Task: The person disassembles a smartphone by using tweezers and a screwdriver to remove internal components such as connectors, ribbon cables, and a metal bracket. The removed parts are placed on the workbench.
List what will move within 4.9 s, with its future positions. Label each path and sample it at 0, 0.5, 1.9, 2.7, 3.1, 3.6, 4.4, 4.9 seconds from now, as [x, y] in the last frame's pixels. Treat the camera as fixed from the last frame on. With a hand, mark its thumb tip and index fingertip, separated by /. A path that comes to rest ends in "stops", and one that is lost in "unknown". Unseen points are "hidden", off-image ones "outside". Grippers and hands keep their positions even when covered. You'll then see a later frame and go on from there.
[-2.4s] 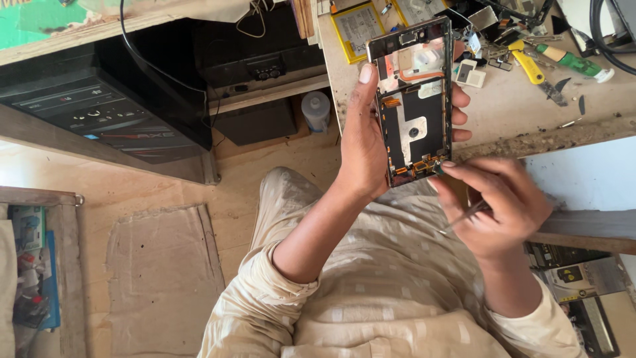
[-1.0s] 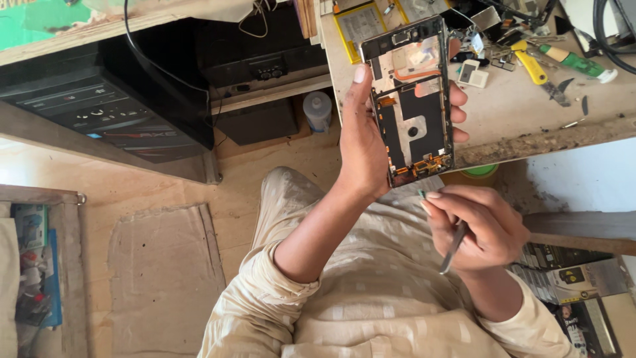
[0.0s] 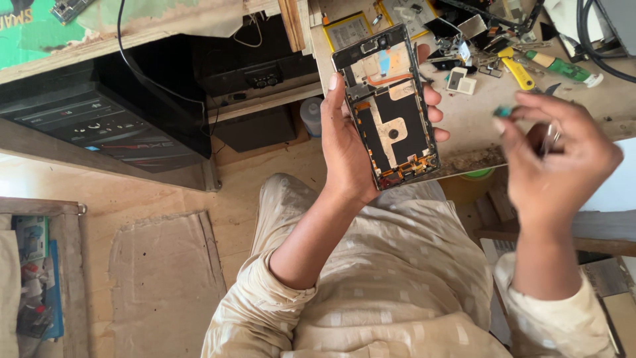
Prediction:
opened smartphone frame: [388, 108] [390, 109] [389, 110] [393, 111] stops
metal tweezers: [550, 141] [538, 95] [532, 136] [467, 202] [482, 186] [489, 190] [505, 192] [540, 198]
small teal circuit piece: [504, 111] [511, 79] [504, 88] [472, 90] stops
left hand: [331, 76]/[418, 61] [333, 76]/[422, 60] [333, 72]/[424, 61] [340, 75]/[428, 66] [344, 76]/[430, 69] [348, 71]/[436, 69] [347, 70]/[433, 66] [341, 72]/[432, 69]
right hand: [505, 123]/[526, 99] [502, 89]/[521, 78] [515, 96]/[517, 100] [423, 176]/[436, 160] [437, 160]/[449, 165] [450, 160]/[454, 164] [459, 164]/[460, 160] [495, 173]/[488, 168]

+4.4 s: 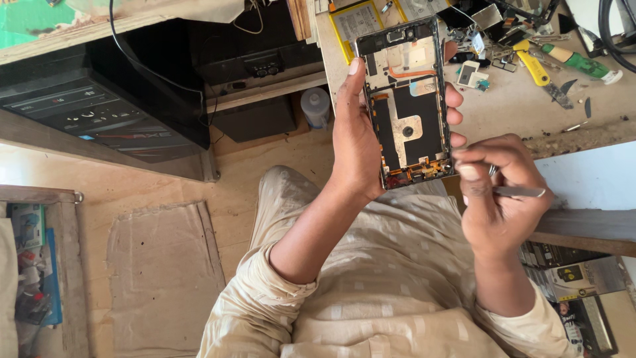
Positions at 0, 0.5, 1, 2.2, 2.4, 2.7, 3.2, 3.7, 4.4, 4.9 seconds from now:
opened smartphone frame: [405, 103] [404, 104] [405, 108] [433, 109] [429, 113] [427, 112] [422, 111] stops
metal tweezers: [512, 192] [548, 199] hidden [573, 230] [574, 245] [569, 260] [484, 240] [475, 237] [464, 239] [468, 236]
black ribbon cable with orange ends: [387, 133] [384, 136] [384, 138] [409, 136] [408, 138] [406, 136] [402, 134] stops
left hand: [352, 60]/[442, 58] [346, 63]/[441, 61] [348, 65]/[441, 68] [375, 63]/[470, 69] [371, 71]/[462, 72] [367, 67]/[457, 69] [361, 70]/[451, 64] stops
right hand: [466, 162]/[466, 158] [503, 172]/[495, 166] [607, 336]/[576, 332] [505, 197]/[511, 184] [521, 208]/[503, 196] outside/[567, 234] [451, 213]/[465, 202] [441, 207]/[454, 202] [437, 218]/[451, 214] [443, 215]/[454, 206]

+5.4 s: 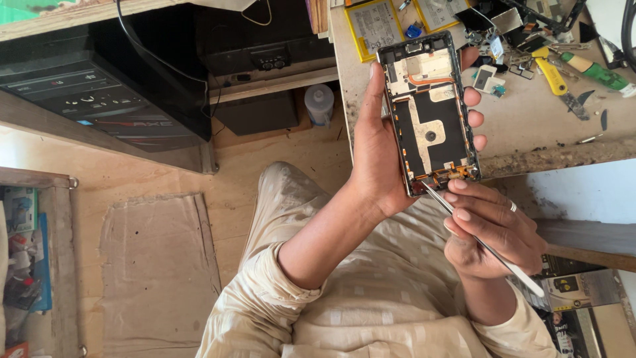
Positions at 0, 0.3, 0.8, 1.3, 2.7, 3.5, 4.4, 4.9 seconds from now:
opened smartphone frame: [429, 114] [433, 114] [433, 115] [432, 114] [446, 109] [447, 102] [450, 101] [455, 102]
metal tweezers: [483, 239] [482, 236] [496, 234] [524, 213] [575, 180] [520, 155] [514, 157] [499, 175]
black ribbon cable with orange ends: [408, 137] [411, 136] [412, 137] [413, 135] [420, 104] [423, 108] [423, 114] [428, 118]
left hand: [370, 67]/[468, 60] [372, 65]/[468, 62] [377, 69]/[472, 64] [379, 64]/[469, 67] [430, 139]/[482, 95] [426, 148]/[449, 103] [417, 173]/[458, 105] [420, 180]/[483, 105]
right hand: [453, 213]/[460, 207] [447, 217]/[455, 209] [468, 204]/[474, 197] [485, 185]/[483, 184] [525, 177]/[535, 166] [462, 157]/[477, 144] [457, 156]/[473, 149] [463, 178]/[465, 161]

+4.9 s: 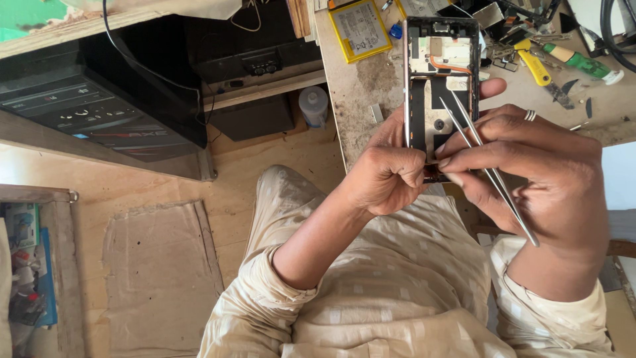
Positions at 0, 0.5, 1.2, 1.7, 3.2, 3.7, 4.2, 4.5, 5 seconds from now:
metal tweezers: [489, 167] [501, 159] [549, 160] [497, 169] [515, 141] [502, 140] [501, 139] [518, 147] [536, 142]
black ribbon cable with orange ends: [417, 114] [419, 116] [416, 108] [416, 101] [411, 94] [417, 120] [419, 116] [421, 116] [420, 130]
left hand: [413, 177]/[471, 99] [407, 180]/[457, 100] [410, 168]/[469, 97] [419, 151]/[466, 82] [411, 125]/[450, 115] [412, 87]/[454, 90] [408, 87]/[452, 91] [400, 100]/[444, 106] [394, 89]/[454, 96]
right hand: [455, 172]/[454, 155] [459, 161]/[466, 146] [483, 165]/[500, 149] [443, 165]/[467, 159] [448, 147]/[498, 157] [436, 156]/[480, 151] [440, 147]/[482, 154] [450, 153]/[490, 148] [460, 121]/[508, 139]

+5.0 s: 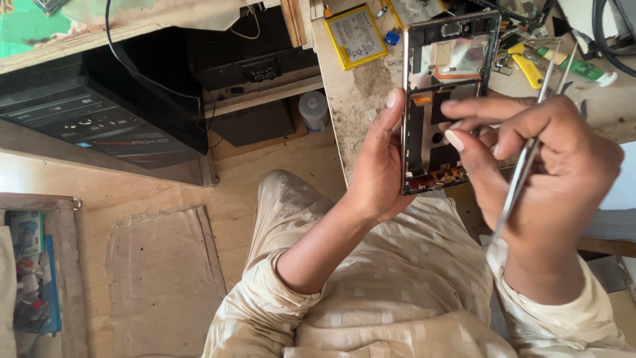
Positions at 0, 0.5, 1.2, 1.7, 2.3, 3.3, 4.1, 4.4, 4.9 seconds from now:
opened smartphone frame: [447, 101] [459, 102] [454, 97] [455, 101] [461, 90] [408, 69] [404, 69] [409, 67] [407, 65]
metal tweezers: [530, 144] [524, 133] [511, 146] [502, 160] [513, 156] [464, 126] stops
black ribbon cable with orange ends: [417, 133] [427, 141] [426, 143] [436, 147] [444, 146] [391, 105] [397, 107] [397, 105] [407, 108]
left hand: [391, 94]/[449, 100] [404, 111]/[449, 129] [401, 114]/[439, 138] [415, 129]/[458, 82] [416, 131]/[450, 82] [358, 76]/[402, 67] [345, 74]/[417, 66] [351, 59]/[430, 55] [354, 55]/[431, 58]
right hand: [455, 125]/[502, 142] [444, 121]/[497, 137] [434, 139]/[493, 144] [434, 144]/[485, 152] [441, 147]/[497, 145] [401, 123]/[442, 116] [402, 120]/[447, 113] [396, 122]/[445, 125] [404, 126]/[449, 125]

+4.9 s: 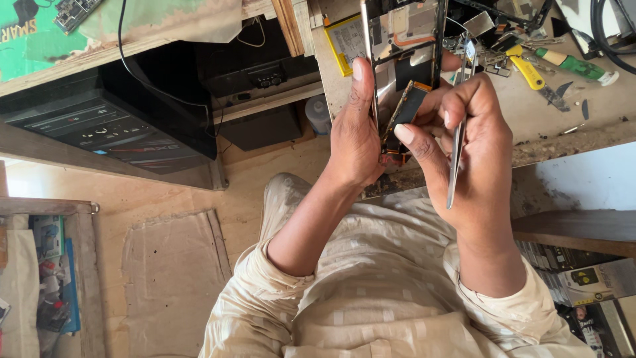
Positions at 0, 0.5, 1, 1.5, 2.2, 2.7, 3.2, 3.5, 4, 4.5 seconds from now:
opened smartphone frame: [405, 70] [409, 66] [408, 69] [413, 75] [418, 76] [421, 77] [406, 85] [397, 82] [399, 81] [390, 80]
metal tweezers: [459, 129] [454, 127] [458, 127] [470, 135] [480, 143] [487, 153] [606, 173] [593, 138] [565, 123] [583, 115]
black ribbon cable with orange ends: [405, 111] [402, 106] [415, 111] [428, 124] [432, 134] [440, 140] [546, 110] [531, 117] [515, 104] [523, 91]
left hand: [353, 62]/[430, 62] [358, 59]/[430, 66] [370, 65]/[423, 65] [372, 61]/[436, 64] [375, 64]/[438, 70] [382, 67]/[445, 79] [376, 71]/[437, 69] [360, 65]/[429, 64] [363, 66]/[430, 63] [352, 64]/[424, 60]
right hand: [403, 129]/[447, 127] [390, 132]/[439, 122] [388, 130]/[445, 119] [401, 135]/[460, 130] [409, 142]/[468, 143] [416, 145]/[475, 145] [497, 124]/[567, 116] [499, 133]/[578, 112] [499, 125]/[551, 117] [517, 110]/[562, 97]

